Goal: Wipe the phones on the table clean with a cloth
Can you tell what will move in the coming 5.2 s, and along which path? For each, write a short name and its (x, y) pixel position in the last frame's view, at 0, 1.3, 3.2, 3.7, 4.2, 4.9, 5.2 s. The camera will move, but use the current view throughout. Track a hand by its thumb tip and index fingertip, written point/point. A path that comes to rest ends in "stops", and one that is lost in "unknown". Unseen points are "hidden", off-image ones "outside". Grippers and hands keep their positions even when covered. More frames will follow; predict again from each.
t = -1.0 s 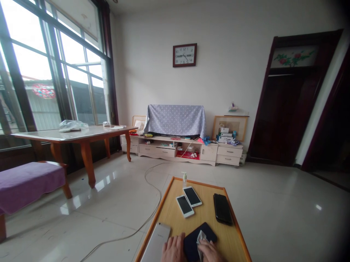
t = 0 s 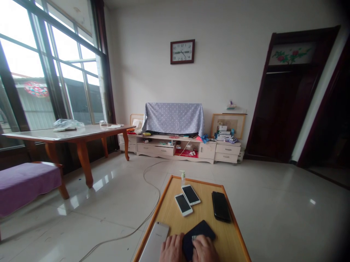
small grey-white cloth: (195, 239) (192, 228) (207, 229) (208, 230) (207, 229) (205, 227) (201, 229)
left hand: (187, 260)/(183, 235) outside/(182, 234) outside/(183, 235) outside/(184, 235) (190, 259)/(184, 235) outside/(184, 234) (183, 254)/(183, 234)
right hand: (199, 248)/(193, 245) (197, 234)/(190, 233) (209, 234)/(204, 233) (210, 234)/(206, 234) unknown

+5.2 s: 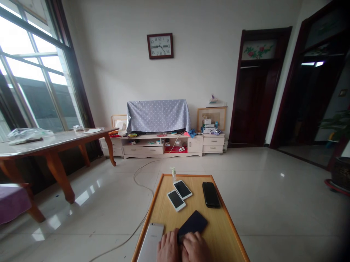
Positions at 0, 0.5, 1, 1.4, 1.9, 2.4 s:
small grey-white cloth: (193, 221) (188, 225) (189, 219) (187, 218) (192, 213) (197, 217)
left hand: (178, 250)/(177, 231) (181, 254)/(177, 231) stops
right hand: (186, 244)/(182, 240) (190, 232)/(186, 228) (191, 229)/(185, 222) (190, 230)/(183, 222) (194, 221)/(190, 213) (200, 229)/(196, 220)

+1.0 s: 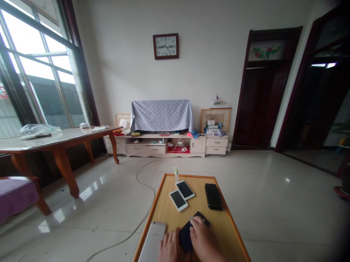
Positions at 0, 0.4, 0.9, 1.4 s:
small grey-white cloth: (192, 220) (190, 218) (195, 213) (200, 218)
right hand: (194, 229)/(188, 222) (193, 231)/(186, 222) (198, 221)/(193, 214) (203, 230)/(199, 221)

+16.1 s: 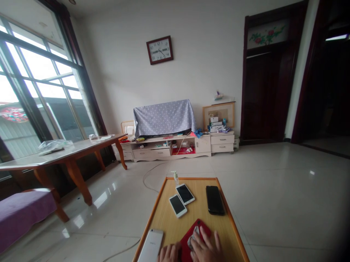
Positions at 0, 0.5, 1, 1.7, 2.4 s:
small grey-white cloth: (194, 237) (200, 236) (204, 231) (204, 235) (203, 230)
large silver-white phone: (151, 247) (151, 247) (151, 247) outside (156, 227)
right hand: (193, 251)/(188, 240) (199, 250)/(193, 240) (203, 243)/(198, 233) (207, 245)/(203, 234) (205, 243)/(200, 230)

